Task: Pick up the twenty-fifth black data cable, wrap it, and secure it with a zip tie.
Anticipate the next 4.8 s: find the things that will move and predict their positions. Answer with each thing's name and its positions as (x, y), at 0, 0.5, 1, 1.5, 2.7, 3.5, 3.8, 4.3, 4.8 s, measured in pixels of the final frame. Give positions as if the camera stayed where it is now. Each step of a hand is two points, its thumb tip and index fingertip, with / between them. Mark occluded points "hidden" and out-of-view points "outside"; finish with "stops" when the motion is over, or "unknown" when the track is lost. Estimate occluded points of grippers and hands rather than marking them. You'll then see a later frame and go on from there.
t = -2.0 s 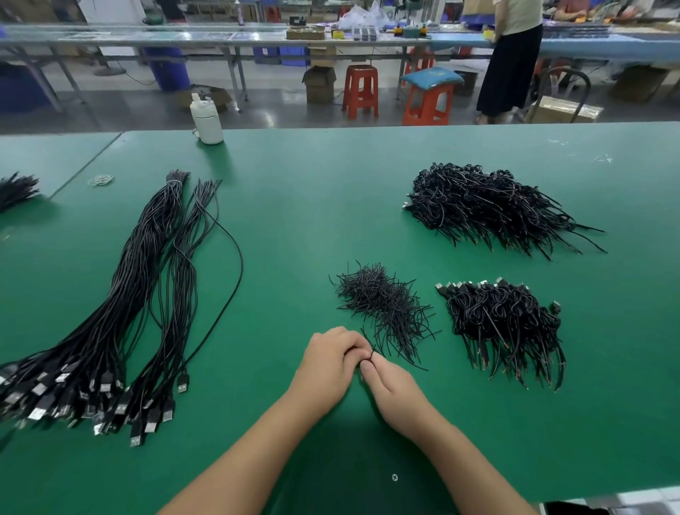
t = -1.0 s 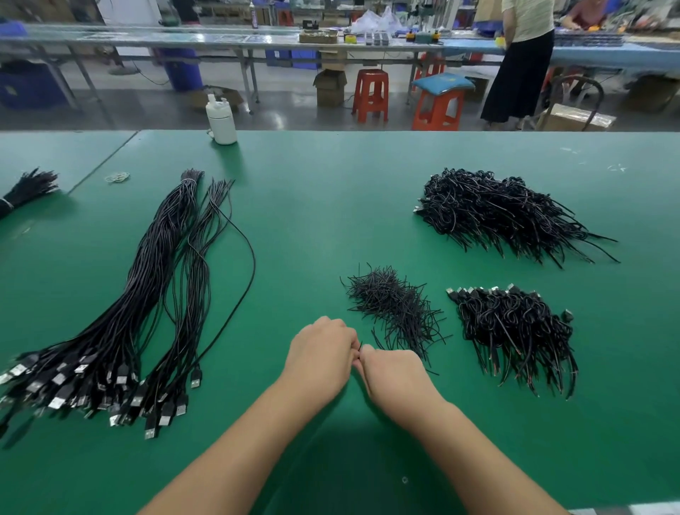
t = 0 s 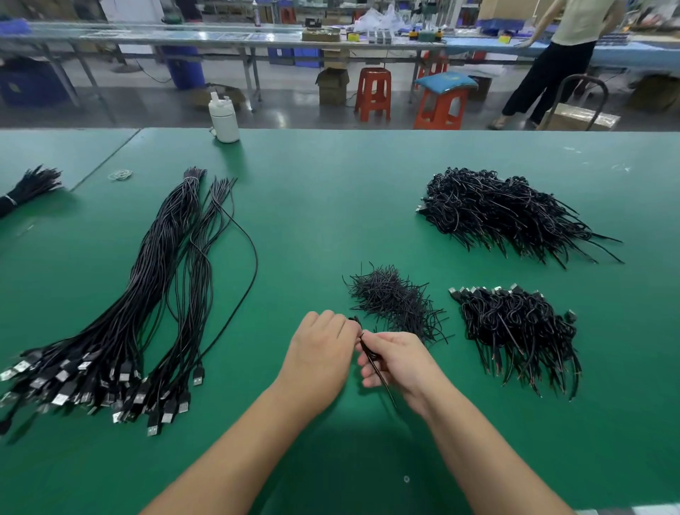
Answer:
black USB data cable: (368, 348) (361, 332) (364, 332) (363, 345) (353, 337) (357, 338) (354, 339) (360, 341) (515, 278)
left hand: (348, 336)/(349, 343) (349, 329)/(348, 333) (337, 328)/(342, 330) (332, 345)/(342, 341) (337, 326)/(337, 333) (339, 328)/(342, 334) (332, 332)/(343, 332) (344, 331)/(335, 331) (289, 341)/(288, 343)
right hand: (359, 333)/(352, 351) (356, 333)/(351, 328) (359, 338)/(346, 327) (357, 325)/(356, 319) (353, 319)/(354, 322) (357, 322)/(346, 337) (349, 321)/(335, 341) (359, 333)/(346, 338) (512, 281)/(533, 300)

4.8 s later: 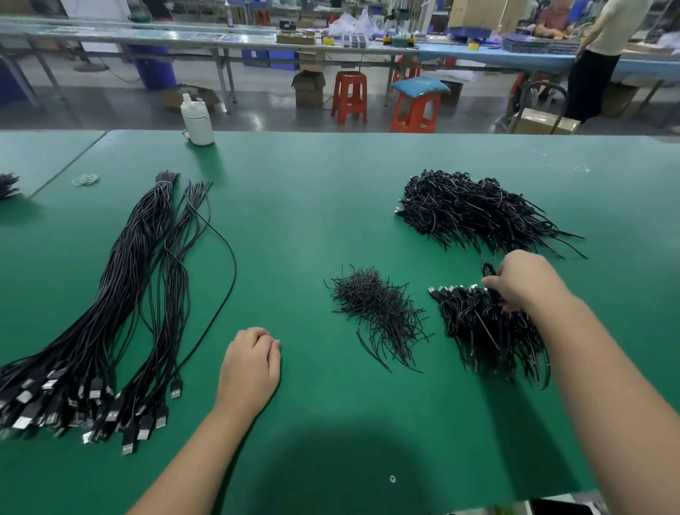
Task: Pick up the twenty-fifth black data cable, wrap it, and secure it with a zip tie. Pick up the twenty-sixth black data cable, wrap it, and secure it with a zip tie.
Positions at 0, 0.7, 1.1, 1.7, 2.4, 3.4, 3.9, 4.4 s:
black USB data cable: (235, 276) (235, 276) (239, 295) (287, 351) (251, 317) (304, 329) (301, 339) (298, 330)
left hand: (271, 347)/(270, 349) (238, 351)/(226, 334) (215, 340)/(222, 321) (289, 319)/(300, 306) (229, 257)/(253, 266) (306, 334)/(316, 358) (316, 332)/(330, 356) (300, 306)/(320, 313)
right hand: (487, 279)/(506, 296) (308, 366)/(311, 343) (307, 365)/(310, 342) (308, 329)/(307, 346) (287, 335)/(292, 362) (315, 328)/(321, 346) (320, 336)/(325, 358) (309, 347)/(305, 368)

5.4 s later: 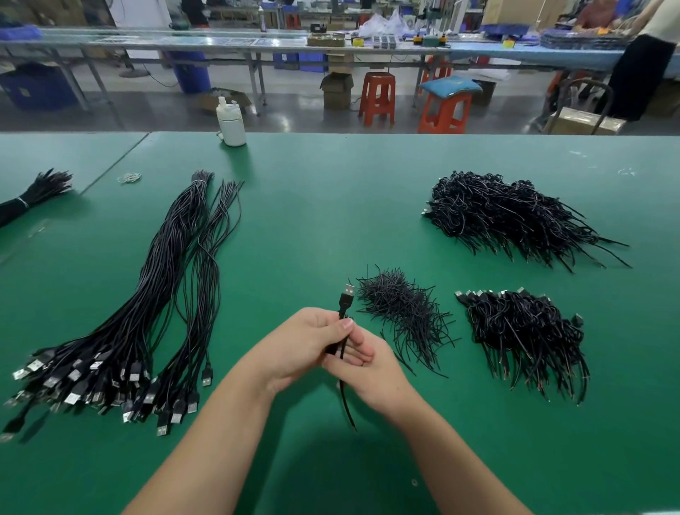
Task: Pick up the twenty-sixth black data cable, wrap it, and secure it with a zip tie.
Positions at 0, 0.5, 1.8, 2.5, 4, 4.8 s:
black USB data cable: (339, 342) (340, 325) (407, 338) (406, 336) (368, 331) (349, 337)
short black twist tie: hidden hidden (390, 352) (380, 340) (372, 340) hidden
left hand: (355, 322)/(364, 343) (350, 327)/(345, 311) (379, 340)/(381, 343) (367, 335)/(361, 339) (358, 349)/(367, 358) (363, 334)/(363, 338)
right hand: (319, 358)/(331, 351) (344, 343)/(352, 351) (402, 353)/(399, 367) (402, 347)/(404, 370) (370, 342)/(361, 355) (358, 350)/(364, 358)

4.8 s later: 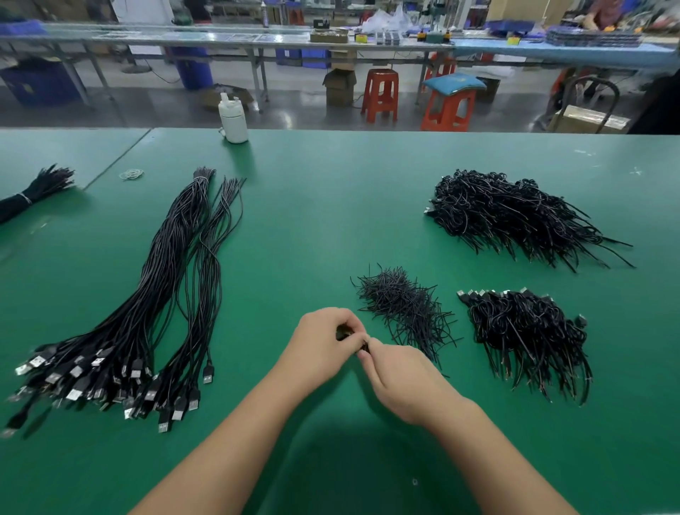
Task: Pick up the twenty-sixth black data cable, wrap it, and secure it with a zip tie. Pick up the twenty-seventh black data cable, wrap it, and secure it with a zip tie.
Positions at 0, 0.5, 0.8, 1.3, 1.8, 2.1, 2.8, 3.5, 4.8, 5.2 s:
black USB data cable: (351, 337) (351, 333) (351, 330) (350, 326) (348, 333) (365, 333) (363, 338) (367, 335) (373, 342) (504, 268)
short black twist tie: hidden hidden (360, 354) (359, 344) (358, 334) (357, 328) (358, 329) (360, 331) hidden hidden
left hand: (364, 334)/(365, 338) (363, 345)/(367, 346) (355, 356)/(358, 355) (347, 329)/(343, 325) (343, 339)/(343, 335) (353, 332)/(351, 331) (355, 339)/(347, 333) (354, 335)/(354, 335) (334, 341)/(360, 334) (312, 346)/(327, 334)
right hand: (359, 350)/(365, 357) (359, 351)/(369, 361) (355, 360)/(368, 363) (373, 348)/(348, 320) (358, 332)/(348, 324) (362, 321)/(358, 320) (361, 342)/(345, 319) (367, 324)/(372, 313) (368, 335)/(363, 339) (502, 277)/(503, 284)

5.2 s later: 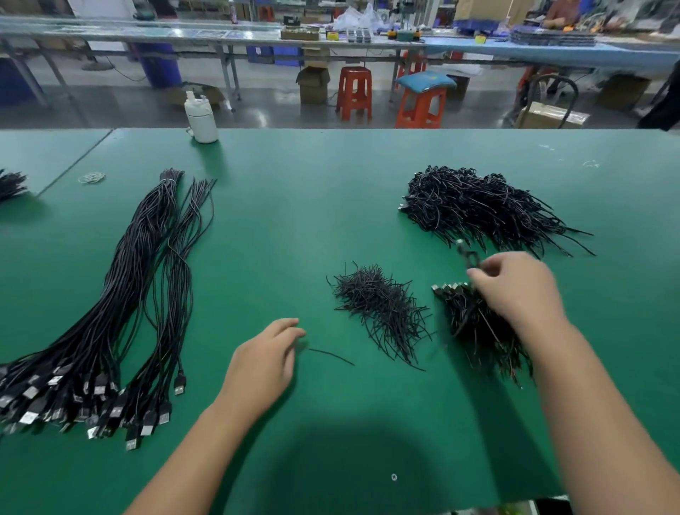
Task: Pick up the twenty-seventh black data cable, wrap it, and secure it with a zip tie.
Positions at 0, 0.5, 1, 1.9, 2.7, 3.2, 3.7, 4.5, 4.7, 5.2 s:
black USB data cable: hidden hidden hidden (238, 291) (289, 339) (274, 331) (294, 333) (289, 316) (280, 320) (291, 313)
left hand: (287, 348)/(302, 336) (200, 349)/(194, 331) (173, 355)/(171, 355) (228, 314)/(233, 319) (268, 296)/(285, 295) (231, 259)/(259, 263) (291, 315)/(305, 332) (279, 286)/(296, 292) (272, 267)/(293, 278) (293, 291)/(312, 301)
right hand: (471, 270)/(472, 277) (511, 263)/(518, 277) (362, 310)/(362, 314) (200, 453)/(190, 431) (293, 315)/(289, 333) (286, 336)/(288, 362) (294, 331)/(295, 353) (296, 333)/(300, 351) (306, 326)/(312, 349) (307, 316)/(299, 339)

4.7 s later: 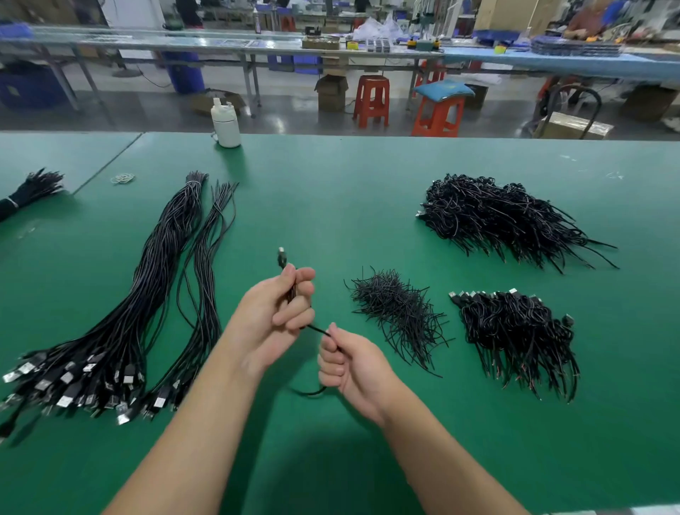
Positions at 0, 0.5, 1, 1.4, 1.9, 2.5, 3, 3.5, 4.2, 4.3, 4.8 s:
black USB data cable: (303, 319) (313, 313) (328, 322) (349, 316) (344, 316) (379, 321) (358, 331) (357, 329) (340, 341) (342, 345) hidden
short black twist tie: (341, 354) (341, 354) (341, 354) (341, 354) (348, 356) (354, 357) (351, 329) (362, 340) (350, 337) (349, 340) (347, 352)
left hand: (297, 268)/(317, 279) (316, 291)/(333, 302) (333, 287)/(340, 307) (338, 303)/(345, 328) (353, 324)/(345, 328) (344, 359)/(340, 348) (347, 336)/(352, 338) (346, 344)/(354, 347) (341, 331)/(347, 340) (344, 333)/(345, 340) (341, 350)/(343, 356)
right hand: (327, 327)/(333, 349) (329, 317)/(321, 338) (320, 342)/(321, 311) (343, 334)/(348, 295) (345, 339)/(342, 337) (379, 331)/(377, 353) (364, 339)/(363, 359) (365, 334)/(365, 355) (344, 346)/(353, 359) (344, 348)/(352, 360) (339, 358)/(349, 365)

